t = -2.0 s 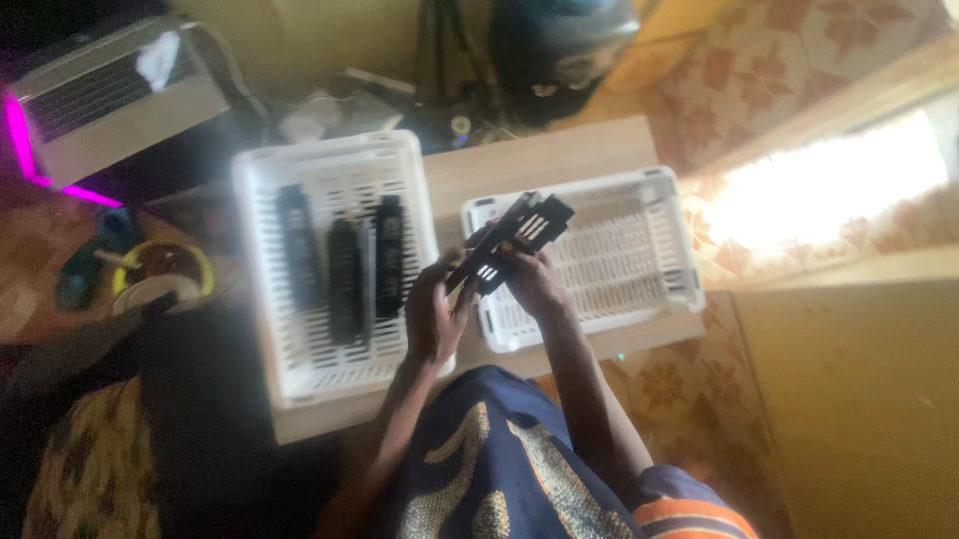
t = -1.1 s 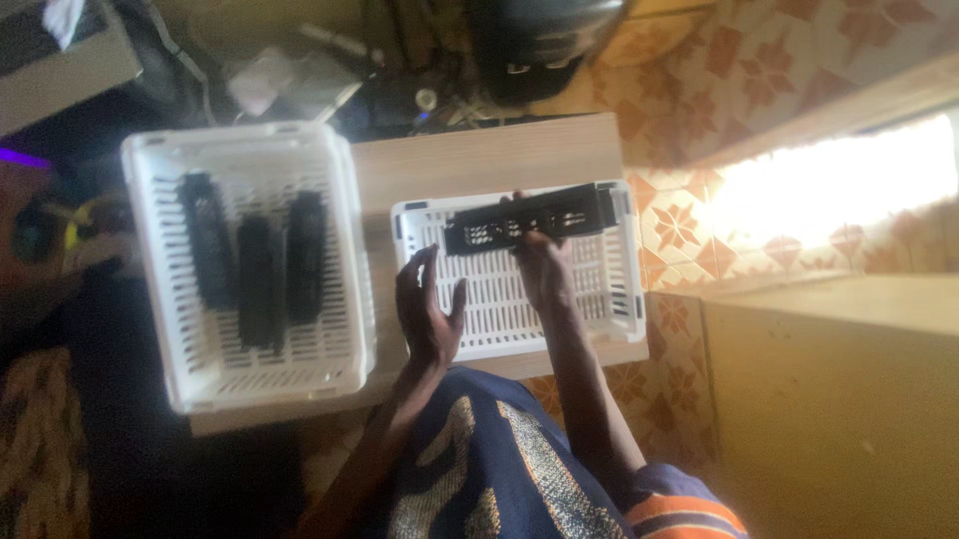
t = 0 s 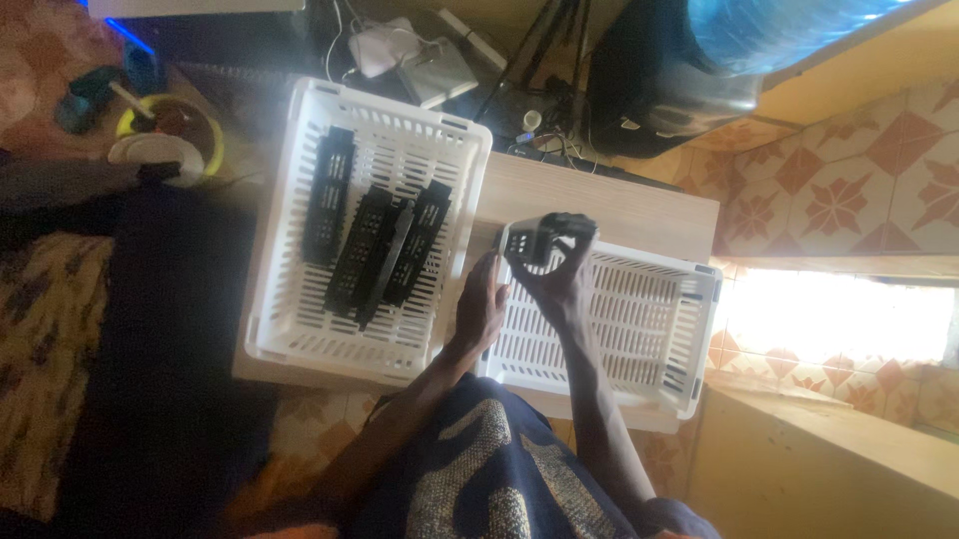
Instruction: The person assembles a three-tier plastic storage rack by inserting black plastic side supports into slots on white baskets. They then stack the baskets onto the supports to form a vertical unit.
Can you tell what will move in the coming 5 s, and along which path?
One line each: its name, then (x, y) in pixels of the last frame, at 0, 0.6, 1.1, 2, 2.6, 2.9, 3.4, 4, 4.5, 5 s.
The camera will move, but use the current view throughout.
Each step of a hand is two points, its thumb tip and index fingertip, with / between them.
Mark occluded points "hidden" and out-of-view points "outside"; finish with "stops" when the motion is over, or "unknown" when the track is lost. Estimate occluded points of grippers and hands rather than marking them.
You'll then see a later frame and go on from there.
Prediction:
black plastic corner support: (545, 240) (555, 236) (533, 220) (513, 225) (542, 207) (530, 231) (530, 223) (537, 230) stops
left hand: (509, 287)/(493, 249) (515, 249)/(516, 219) (512, 258)/(511, 222) (521, 236)/(499, 225) (505, 242)/(509, 215) (508, 242)/(509, 205) (506, 237)/(509, 212) (481, 271)/(477, 238) (380, 287)/(372, 280) (314, 294)/(311, 261)
right hand: (511, 261)/(569, 220) (509, 257)/(567, 220) (529, 260)/(595, 187) (518, 224)/(528, 237) (542, 218)/(537, 211) (537, 236)/(531, 217) (536, 229)/(534, 213) (496, 281)/(504, 283) (373, 267)/(396, 257) (402, 274)/(395, 262)

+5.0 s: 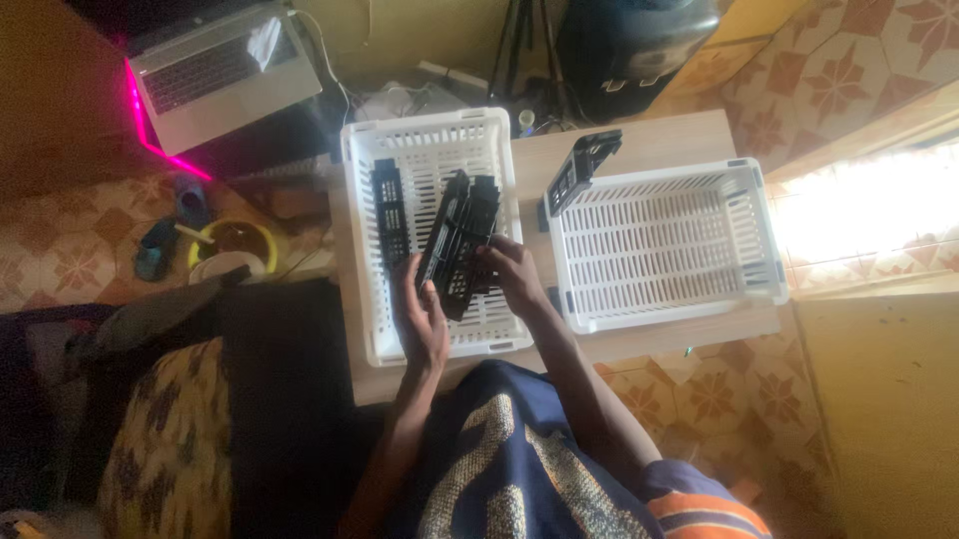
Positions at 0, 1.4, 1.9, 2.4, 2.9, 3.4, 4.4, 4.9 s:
black plastic corner support: (451, 244) (854, 199) (841, 127) (841, 126) (833, 134) (833, 138) (814, 147) (818, 131)
left hand: (425, 284)/(415, 258) (807, 181)/(825, 167) (800, 127)/(805, 113) (798, 128)/(802, 111) (791, 139)/(798, 121) (790, 139)/(797, 124) (785, 153)/(788, 135) (763, 147)/(773, 136)
right hand: (485, 250)/(475, 245) (824, 209)/(838, 196) (840, 153)/(848, 138) (839, 151)/(845, 138) (828, 162)/(840, 156) (830, 164)/(837, 159) (799, 171)/(812, 162) (817, 95)/(841, 115)

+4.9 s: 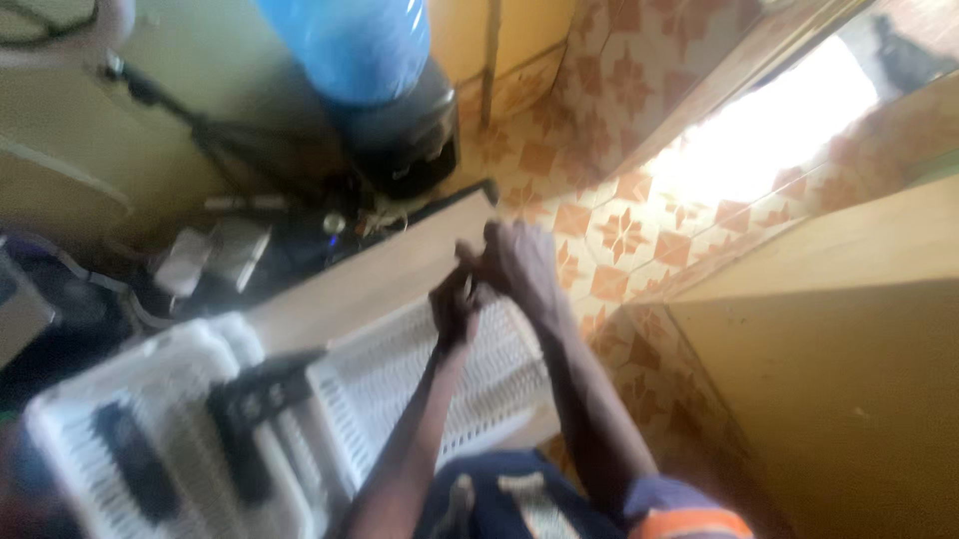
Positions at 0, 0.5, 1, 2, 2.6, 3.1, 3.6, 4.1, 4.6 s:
black plastic corner support: (487, 266) (486, 264) (505, 248) stops
black slotted flat support: (243, 449) (243, 449) (243, 449) (243, 451) (214, 473) (232, 505) (339, 523) (582, 431) (638, 372)
left hand: (469, 273)/(474, 260) (471, 272)/(468, 250) (455, 318)/(442, 294) (223, 531)/(223, 524) (247, 499)/(255, 489) outside outside/(307, 522) (469, 477)/(476, 456) (558, 382)/(560, 362)
right hand: (456, 247)/(493, 252) (464, 240)/(491, 260) (502, 292)/(550, 264) (262, 513)/(258, 494) outside (236, 527)/(247, 500) outside/(324, 509) (574, 424)/(576, 423) (621, 368)/(626, 358)

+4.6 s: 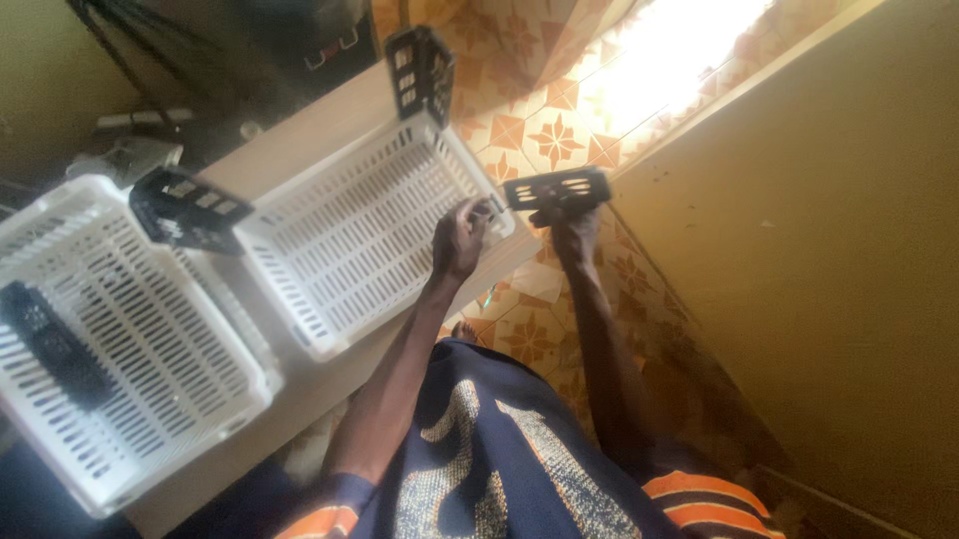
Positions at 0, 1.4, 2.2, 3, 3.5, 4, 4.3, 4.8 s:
black slotted flat support: (556, 190) (504, 190) (497, 178) stops
black slotted flat support: (55, 344) (55, 344) (55, 344) (47, 361) (97, 349) (183, 361) (200, 349) (207, 331)
left hand: (485, 213)/(485, 197) (495, 189)/(491, 188) (413, 240)/(414, 232) (112, 379)/(82, 383) (116, 374)/(110, 375) (149, 430)/(156, 417) (209, 399)/(206, 384) (284, 349)/(269, 339)
right hand: (540, 184)/(545, 181) (502, 194)/(498, 188) (444, 253)/(453, 240) (193, 402)/(197, 394) (187, 390)/(191, 378) (203, 351)/(206, 351) (218, 359)/(225, 344) (235, 353)/(216, 309)

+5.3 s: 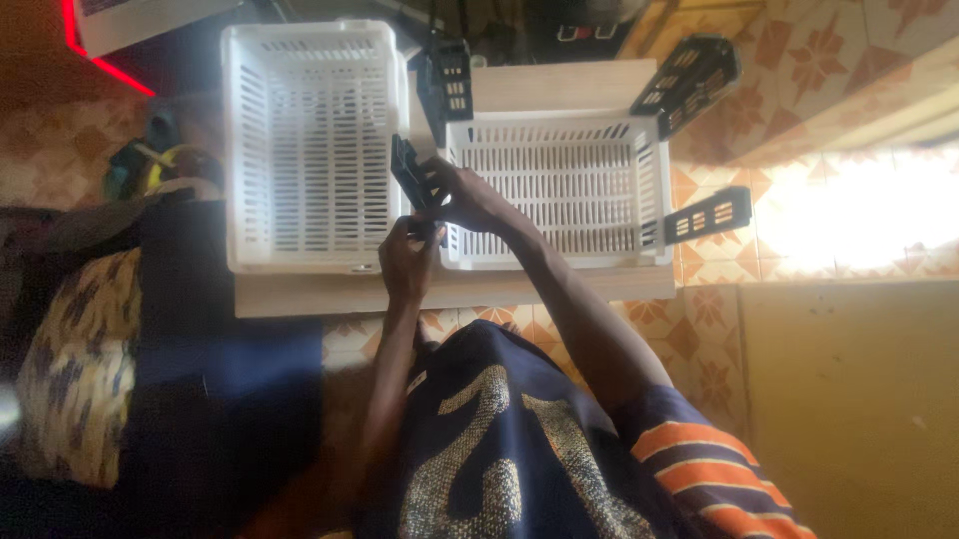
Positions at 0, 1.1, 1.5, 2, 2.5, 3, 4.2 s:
black slotted flat support: (415, 183) (438, 220) (439, 220) (430, 225) stops
white slotted plastic basket: (316, 148) (316, 148) (316, 148) (316, 148) (304, 149) (311, 143) (557, 149)
left hand: (441, 228)/(428, 222) (441, 245)/(436, 243) (441, 245)/(434, 236) (429, 264)/(424, 248) (327, 259)/(338, 265) (318, 272)/(336, 266) (353, 207)/(369, 175)
right hand: (419, 214)/(420, 174) (432, 241)/(424, 209) (428, 240)/(425, 210) (445, 255)/(458, 242) (403, 290)/(410, 286) (379, 251)/(401, 226) (658, 262)/(676, 262)

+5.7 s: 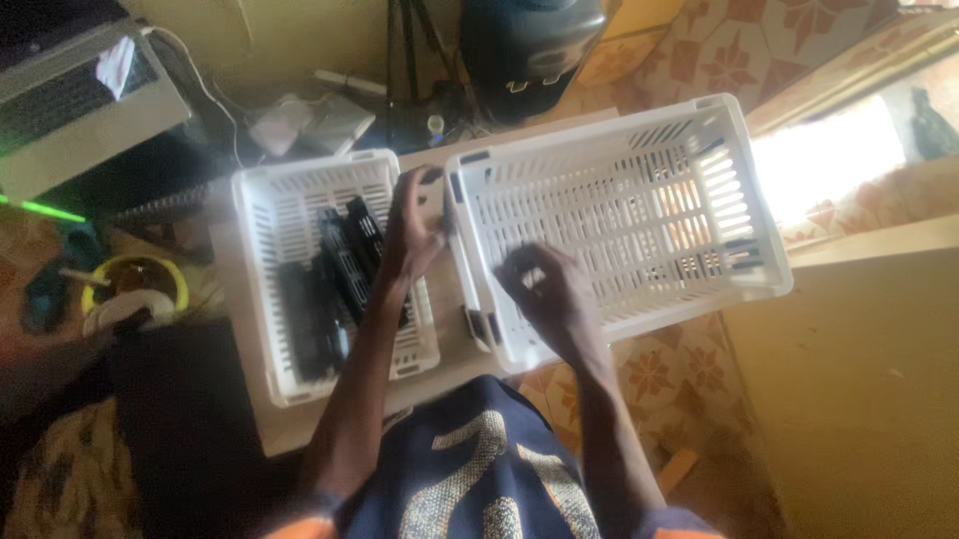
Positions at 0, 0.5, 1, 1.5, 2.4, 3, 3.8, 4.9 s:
white slotted plastic basket: (614, 228) (618, 217) (611, 223) (599, 220) (559, 223) (596, 211) stops
black plastic corner support: (357, 255) (357, 255) (357, 255) (357, 255) (357, 255) (357, 255) (357, 255) (276, 284)
left hand: (465, 210)/(436, 168) (469, 222)/(477, 154) (474, 210)/(479, 149) (434, 157)/(431, 111) (584, 162)/(602, 100) (382, 229)/(378, 225) (335, 282)/(326, 283) (269, 344)/(254, 319)
right hand: (499, 276)/(508, 274) (466, 228)/(481, 219) (468, 231)/(494, 203) (687, 232)/(692, 229) (734, 240)/(750, 215) (515, 247)/(518, 210) (343, 317)/(341, 302) (299, 314)/(314, 278)

